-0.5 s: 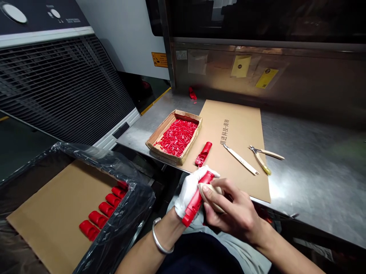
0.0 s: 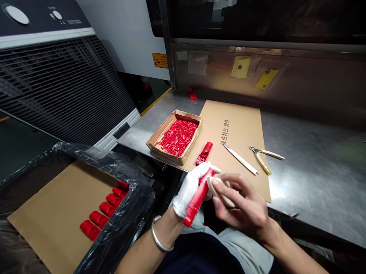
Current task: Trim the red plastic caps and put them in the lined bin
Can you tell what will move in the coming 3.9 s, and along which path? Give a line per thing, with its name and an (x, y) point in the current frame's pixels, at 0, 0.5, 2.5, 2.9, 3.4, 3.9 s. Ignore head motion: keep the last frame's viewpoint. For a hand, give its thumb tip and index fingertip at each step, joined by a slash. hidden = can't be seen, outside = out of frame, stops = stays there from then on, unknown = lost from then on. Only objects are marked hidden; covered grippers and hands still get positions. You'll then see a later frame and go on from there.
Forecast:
red plastic cap: (199, 198) (198, 200) hidden hidden (67, 247) (67, 247)
red plastic cap: (204, 154) (204, 154) (201, 156) (203, 157) (175, 185) (177, 193)
cream wedge-shaped pad: (220, 192) (207, 209) hidden (229, 173) (212, 211) (197, 200)
right hand: (218, 199)/(213, 183) (207, 210)/(196, 200) (194, 170)/(197, 165) (216, 176)/(212, 177) (210, 205)/(201, 205) (199, 210)/(189, 197)

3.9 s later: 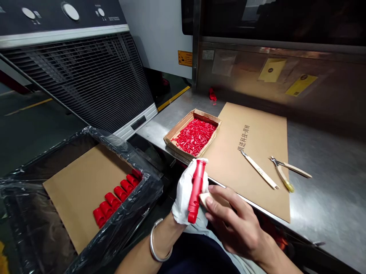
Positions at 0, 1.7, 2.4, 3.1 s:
cream wedge-shaped pad: (213, 202) (196, 202) (200, 194) (204, 186)
left hand: (200, 162)/(205, 168) (217, 165)/(203, 180) (216, 165)/(201, 181) (216, 166)/(199, 182)
right hand: (213, 212)/(207, 198) (212, 210)/(200, 193) (212, 208)/(201, 192) (210, 209)/(204, 194)

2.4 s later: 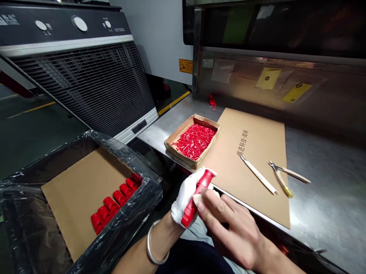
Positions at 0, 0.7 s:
cream wedge-shaped pad: (200, 198) (204, 190)

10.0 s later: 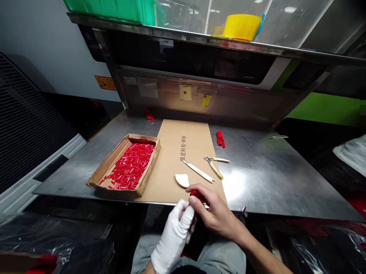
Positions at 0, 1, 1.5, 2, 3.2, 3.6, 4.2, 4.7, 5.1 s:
red plastic cap: (195, 199) (157, 219) (147, 225) (148, 228) (158, 232) (158, 229) (156, 230) (144, 230) (120, 220)
cream-handled cutting pliers: (215, 164) (215, 163) (196, 220) (189, 227) (192, 230) (191, 228) (190, 228) (181, 222) (162, 211)
left hand: (195, 203)/(193, 215) (161, 187)/(167, 180) (162, 187)/(168, 178) (165, 191)/(165, 178) (178, 195)/(181, 187) (171, 192)/(170, 186) (172, 192)/(174, 185) (169, 190)/(174, 186) (142, 182)/(143, 179)
right hand: (192, 200)/(187, 194) (214, 166)/(218, 158) (200, 234)/(191, 208) (189, 239)/(186, 215) (192, 239)/(194, 222) (189, 235)/(196, 225) (188, 236)/(194, 223) (177, 226)/(183, 215) (159, 215)/(168, 207)

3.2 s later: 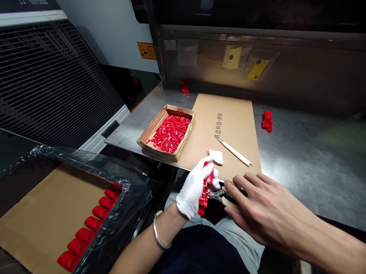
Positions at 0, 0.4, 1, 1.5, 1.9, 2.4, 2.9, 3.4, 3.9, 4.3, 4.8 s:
red plastic cap: (205, 187) (204, 186) (204, 185) (194, 182) (173, 169) (153, 119) (140, 141) (158, 155) (212, 144) (209, 145) (206, 146)
red plastic cap: (267, 121) (267, 121) (267, 121) (267, 121) (267, 121) (267, 121) (267, 121) (267, 121) (272, 114) (271, 115) (218, 146)
cream-handled cutting pliers: (229, 198) (227, 196) (227, 195) (218, 188) (200, 174) (177, 130) (203, 150) (199, 169) (270, 119) (264, 120) (239, 158)
left hand: (217, 164)/(219, 158) (208, 161)/(207, 156) (211, 160)/(211, 155) (208, 158)/(212, 156) (184, 145)/(183, 143) (158, 110)/(158, 107) (148, 115)/(155, 108) (172, 129)/(178, 120) (216, 142)/(214, 141) (209, 136)/(207, 133) (220, 131)/(219, 137)
right hand: (228, 204)/(230, 192) (224, 201)/(231, 195) (225, 201)/(230, 193) (214, 190)/(220, 183) (197, 176)/(205, 173) (173, 132)/(185, 137) (198, 153)/(200, 147) (200, 178)/(198, 160) (264, 120)/(274, 120) (263, 120)/(268, 118) (229, 163)/(225, 154)

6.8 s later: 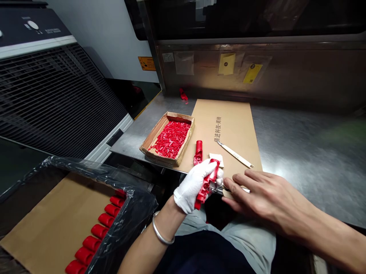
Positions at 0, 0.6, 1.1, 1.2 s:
left hand: (221, 161)/(221, 166) (210, 156)/(213, 157) stops
right hand: (227, 196)/(228, 185) (224, 194)/(234, 192) (225, 194)/(232, 188) (224, 193)/(231, 187)

